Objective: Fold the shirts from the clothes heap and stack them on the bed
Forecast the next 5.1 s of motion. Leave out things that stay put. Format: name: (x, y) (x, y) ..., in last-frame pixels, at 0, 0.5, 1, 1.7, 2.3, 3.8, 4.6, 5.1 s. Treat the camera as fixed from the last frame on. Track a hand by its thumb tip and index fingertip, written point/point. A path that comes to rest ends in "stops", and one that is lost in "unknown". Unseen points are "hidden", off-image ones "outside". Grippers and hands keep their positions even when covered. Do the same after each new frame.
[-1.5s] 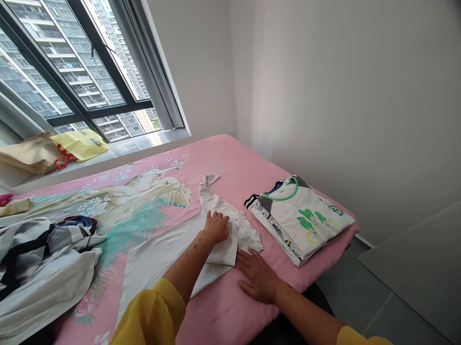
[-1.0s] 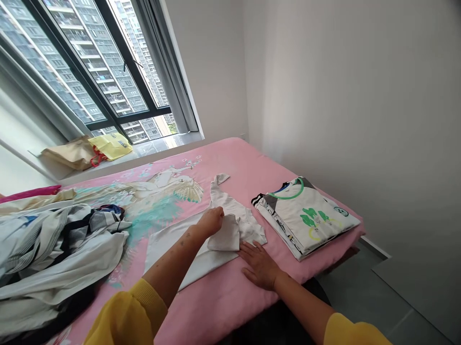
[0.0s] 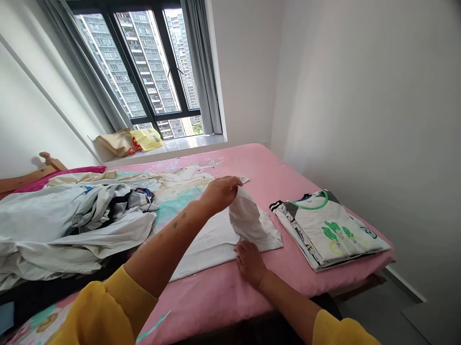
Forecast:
left hand: (234, 188)/(244, 186) (241, 199)/(250, 198) (195, 242)/(207, 240) (171, 267)/(184, 255) (184, 270)/(187, 257) (237, 221)/(237, 222) (241, 226)/(244, 227) (238, 224)/(240, 218)
right hand: (239, 258)/(234, 251) (234, 255)/(232, 244) (233, 256)/(227, 237) (241, 263)/(238, 242) (248, 262)/(244, 243) (271, 237)/(265, 233) (259, 232)/(257, 231) (273, 233)/(266, 225)

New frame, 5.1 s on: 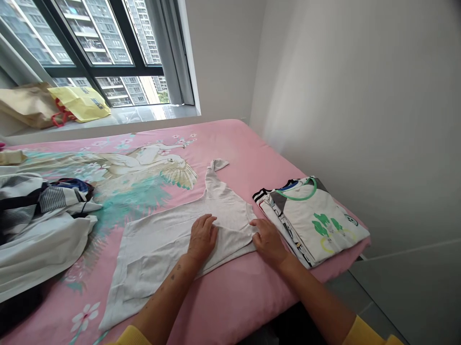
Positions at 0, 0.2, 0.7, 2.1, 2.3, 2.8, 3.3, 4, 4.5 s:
white long-sleeved shirt: (187, 240) (190, 239) (194, 244) (194, 245) (192, 249) (186, 256) (193, 246) (189, 246) (189, 246)
left hand: (215, 227)/(217, 219) (191, 238)/(192, 229) (121, 295)/(121, 286) (133, 269)/(134, 265) (136, 260)/(137, 259) (128, 248)/(134, 245) (120, 274)/(127, 270) (127, 276)/(122, 272) (148, 289)/(157, 278)
right hand: (259, 235)/(250, 226) (265, 243)/(255, 233) (254, 243)/(253, 241) (226, 304)/(216, 306) outside/(176, 343) (189, 285)/(187, 268) (211, 273)/(216, 251) (224, 276)/(228, 251) (240, 274)/(234, 270)

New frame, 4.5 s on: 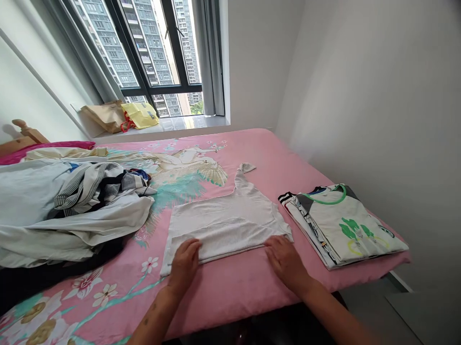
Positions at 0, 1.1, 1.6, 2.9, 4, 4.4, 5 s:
white long-sleeved shirt: (225, 224) (225, 224) (225, 224) (224, 227) (231, 257) stops
left hand: (197, 248)/(202, 243) (248, 235)/(246, 218) (248, 249)/(247, 228) (169, 268)/(186, 258) (193, 299)/(177, 272) (185, 299)/(180, 276) (167, 307)/(167, 285)
right hand: (268, 249)/(263, 247) (262, 249)/(262, 233) (266, 251)/(268, 231) (284, 242)/(274, 238) (246, 283)/(235, 268) stops

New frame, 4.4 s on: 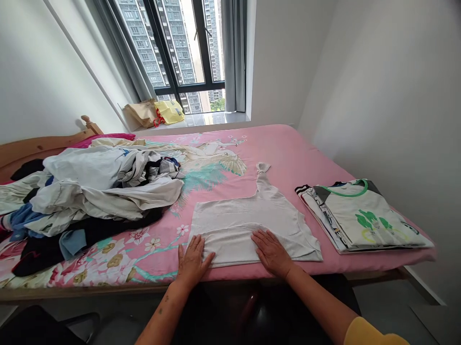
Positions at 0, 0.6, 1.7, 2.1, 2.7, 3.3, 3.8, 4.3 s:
white long-sleeved shirt: (251, 228) (251, 228) (251, 228) (251, 228) (240, 220) stops
left hand: (211, 253)/(207, 238) (198, 255)/(197, 241) (217, 252)/(221, 237) (207, 230)/(208, 221) (199, 208)/(198, 204) stops
right hand: (260, 249)/(251, 237) (260, 248)/(252, 236) (257, 249)/(252, 232) (266, 207)/(263, 205) (254, 171)/(258, 168) (256, 171)/(252, 165) (265, 159)/(269, 158) (257, 166)/(259, 164)

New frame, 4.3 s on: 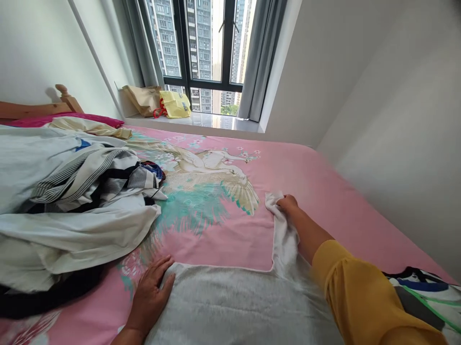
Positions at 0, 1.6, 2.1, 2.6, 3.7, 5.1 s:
white long-sleeved shirt: (245, 309) outside outside outside outside outside
left hand: (174, 276)/(174, 262) outside outside outside/(148, 341) (156, 315)/(153, 310) outside

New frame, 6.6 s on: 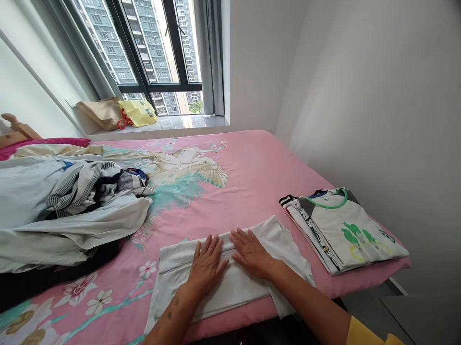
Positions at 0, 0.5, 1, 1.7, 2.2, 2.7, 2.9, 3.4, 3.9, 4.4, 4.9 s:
white long-sleeved shirt: (229, 270) (229, 270) (231, 272) (228, 271) (228, 269) (229, 264) (229, 263) (236, 266) (234, 268) (241, 275) (248, 279)
left hand: (220, 260)/(220, 242) (211, 263)/(213, 244) (204, 257)/(198, 250) (190, 261)/(190, 264) (193, 262)/(182, 244) (196, 261)/(193, 245) (197, 262)/(193, 245) (201, 259)/(196, 243) (255, 324)/(256, 295) outside (280, 271)/(268, 260)
right hand: (238, 251)/(234, 234) (246, 245)/(245, 230) (234, 251)/(230, 246) (234, 251)/(234, 247) (262, 241)/(271, 228) (281, 220)/(276, 213) (281, 215)/(278, 216) (310, 252)/(303, 246) (322, 321)/(313, 319) (329, 315)/(326, 328) (346, 311)/(338, 323)

